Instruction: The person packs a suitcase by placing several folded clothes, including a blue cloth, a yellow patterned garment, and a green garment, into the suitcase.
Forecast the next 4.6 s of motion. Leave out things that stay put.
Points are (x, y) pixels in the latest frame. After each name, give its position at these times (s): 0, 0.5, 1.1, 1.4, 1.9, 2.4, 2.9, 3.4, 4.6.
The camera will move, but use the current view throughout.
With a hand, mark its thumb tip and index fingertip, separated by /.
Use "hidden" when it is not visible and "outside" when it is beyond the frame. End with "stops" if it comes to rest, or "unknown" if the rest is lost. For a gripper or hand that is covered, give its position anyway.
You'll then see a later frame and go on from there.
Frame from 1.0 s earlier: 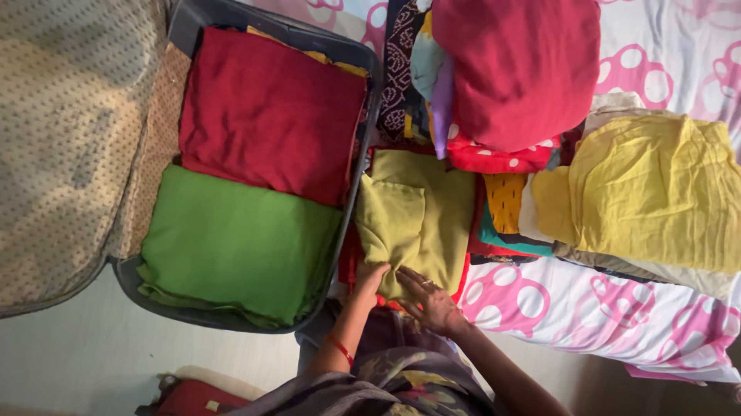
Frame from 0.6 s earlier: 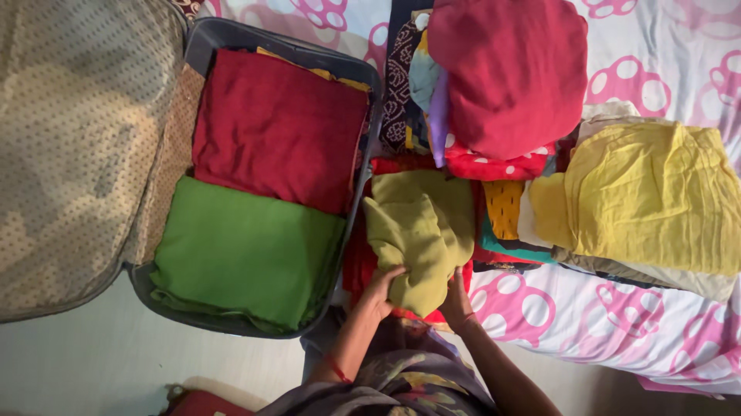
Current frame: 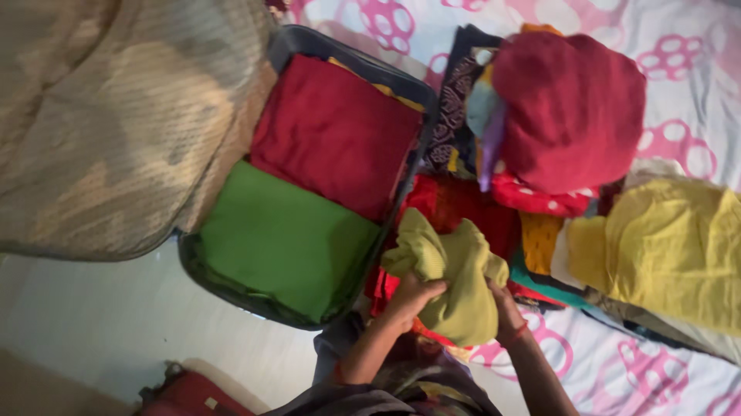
light yellow-green folded garment: (449, 275) (362, 237) (276, 232) (281, 236) (267, 239) (277, 223) (278, 222) (277, 222) (284, 224)
left hand: (444, 283)/(440, 262) (356, 261)/(348, 239) (309, 282)/(296, 274) (327, 291)/(312, 281) (286, 264)/(255, 251) (280, 247)/(245, 231) (280, 245)/(246, 232) (277, 243)/(237, 230) (353, 255)/(325, 224)
right hand: (486, 277)/(468, 274) (404, 226)/(385, 217) (333, 218)/(333, 201) (335, 215)/(336, 202) (316, 223)/(309, 184) (315, 276)/(283, 263) (316, 282)/(293, 270) (314, 283)/(298, 258) (384, 272)/(387, 244)

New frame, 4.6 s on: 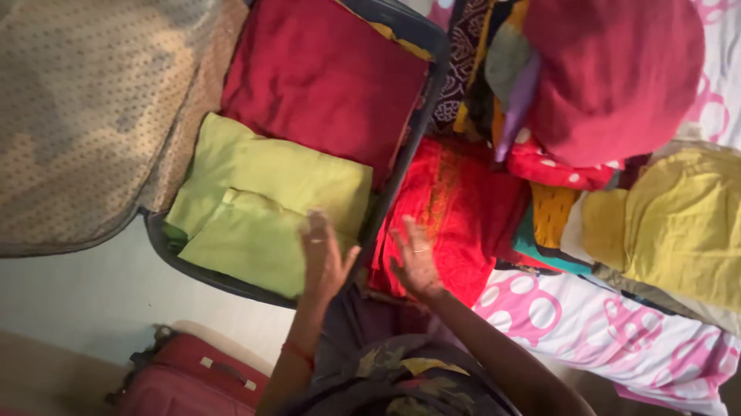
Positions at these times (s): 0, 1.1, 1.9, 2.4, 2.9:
bright red garment with gold border: (449, 217) (435, 220) (440, 217) (442, 218) (439, 240)
left hand: (358, 246)/(324, 213) (370, 267)/(358, 261) (464, 291)/(472, 301) (435, 260)/(432, 256) (427, 308)/(420, 303)
right hand: (391, 258)/(395, 229) (470, 270)/(474, 281) (459, 253)/(456, 257) (471, 251)/(460, 247) (502, 224)/(485, 218)

